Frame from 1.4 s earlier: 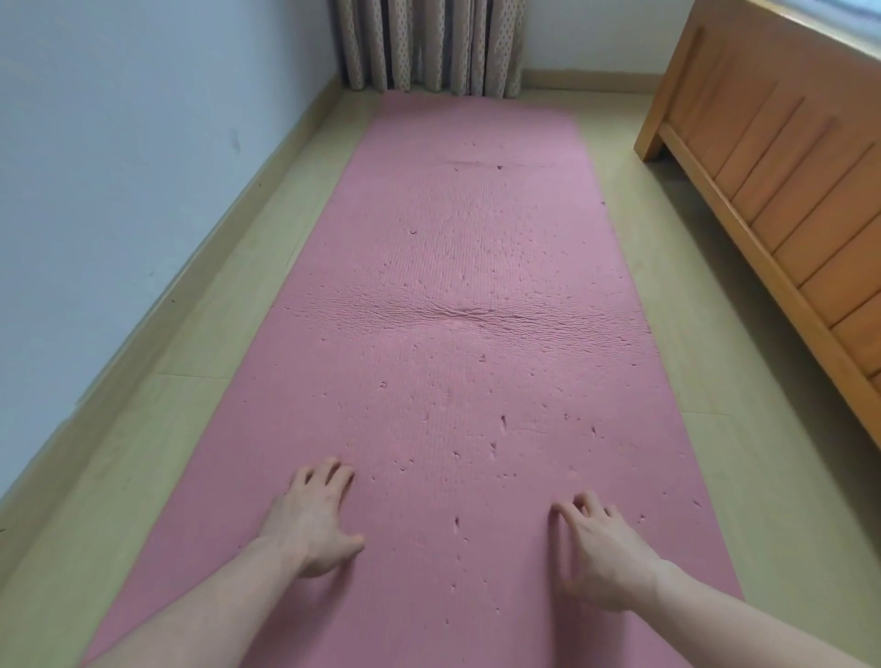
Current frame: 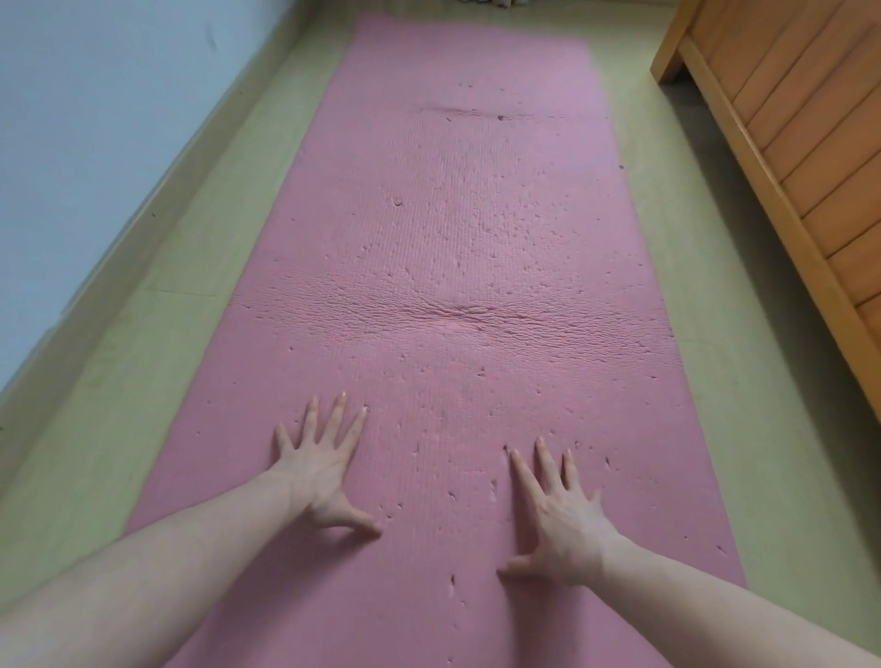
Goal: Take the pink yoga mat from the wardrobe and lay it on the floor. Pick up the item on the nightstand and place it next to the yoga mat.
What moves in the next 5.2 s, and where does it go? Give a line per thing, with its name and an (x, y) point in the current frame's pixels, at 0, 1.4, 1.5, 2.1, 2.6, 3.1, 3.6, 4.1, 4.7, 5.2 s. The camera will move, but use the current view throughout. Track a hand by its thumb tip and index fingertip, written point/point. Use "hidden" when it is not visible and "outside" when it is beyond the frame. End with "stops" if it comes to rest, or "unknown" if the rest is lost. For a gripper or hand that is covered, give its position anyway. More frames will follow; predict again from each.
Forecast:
left hand: (387, 528)/(360, 405) (392, 581)/(387, 474) (394, 633)/(389, 495) unknown
right hand: (498, 571)/(519, 447) (574, 625)/(572, 540) outside/(628, 567) unknown

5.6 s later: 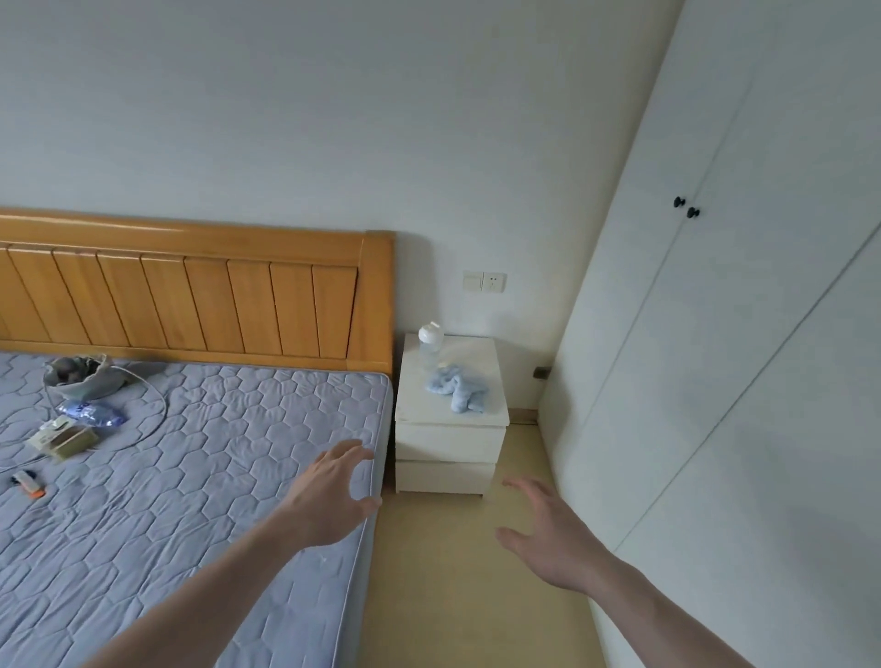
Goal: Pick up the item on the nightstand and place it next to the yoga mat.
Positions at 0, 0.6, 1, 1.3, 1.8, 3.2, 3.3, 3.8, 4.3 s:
clear bottle with white lid: (431, 340) (431, 340) (431, 340) (431, 340) (431, 340) (370, 400) (359, 429) outside outside
light blue striped towel: (457, 388) (457, 388) (457, 388) (457, 388) (454, 383) (409, 370) (389, 389) (289, 603) outside
left hand: (379, 496)/(374, 449) (429, 369)/(422, 350) (436, 339)/(427, 325) (437, 331)/(432, 315) (431, 344)/(437, 323) (392, 393)/(352, 384) (384, 419)/(339, 414) outside unknown
right hand: (501, 526)/(505, 475) (508, 380)/(510, 361) (492, 359)/(494, 350) (479, 358)/(486, 353) (454, 378)/(468, 373) (416, 351)/(409, 352) (398, 368)/(387, 370) (298, 559)/(282, 575) outside

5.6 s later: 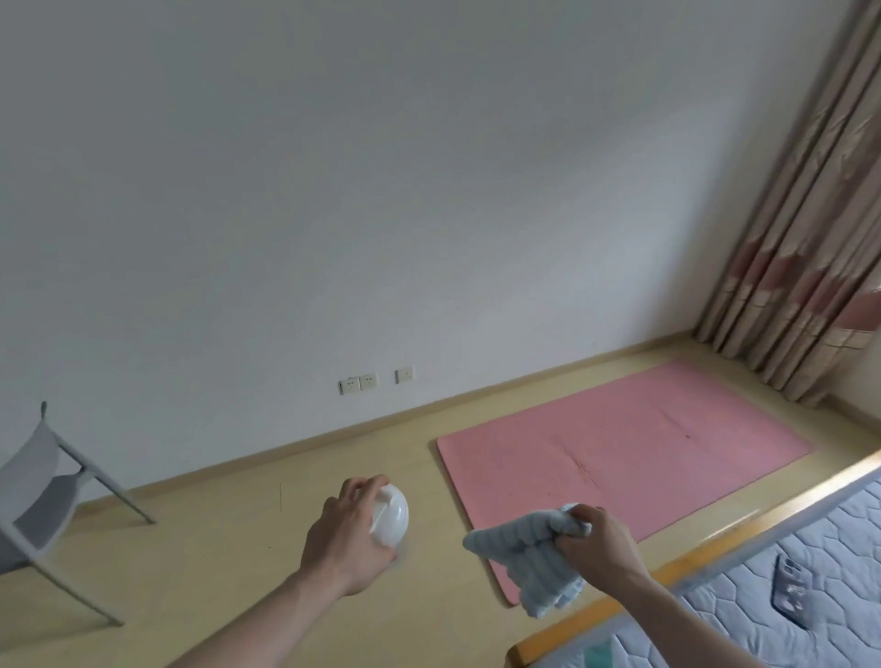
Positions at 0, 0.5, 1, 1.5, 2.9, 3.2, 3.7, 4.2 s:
clear bottle with white lid: (388, 518) (375, 385) (396, 324) (457, 297) (540, 316) (532, 352) (528, 381) (525, 378)
light blue striped towel: (534, 554) (486, 408) (475, 349) (517, 324) (566, 313) (553, 355) (547, 382) (555, 364)
left hand: (394, 547)/(388, 480) (382, 403)/(375, 366) (394, 335)/(401, 311) (453, 305)/(465, 288) (533, 318)/(547, 313) (525, 354)/(537, 349) (523, 385)/(533, 378) (524, 379)/(531, 376)
right hand: (564, 541)/(556, 532) (507, 405)/(502, 402) (495, 355)/(491, 354) (534, 336)/(531, 332) (573, 325)/(573, 325) (559, 367)/(558, 366) (552, 394)/(552, 393) (559, 373)/(560, 374)

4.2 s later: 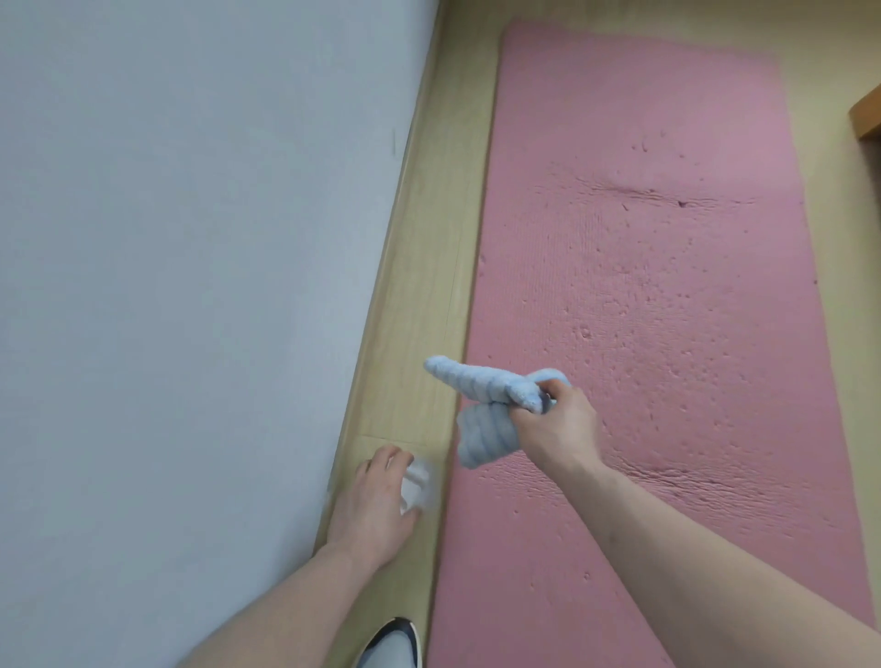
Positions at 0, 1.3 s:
light blue striped towel: (496, 408) (430, 384)
left hand: (420, 500)/(412, 451) (407, 515)/(421, 451)
right hand: (520, 407)/(521, 401) (607, 578)/(592, 534)

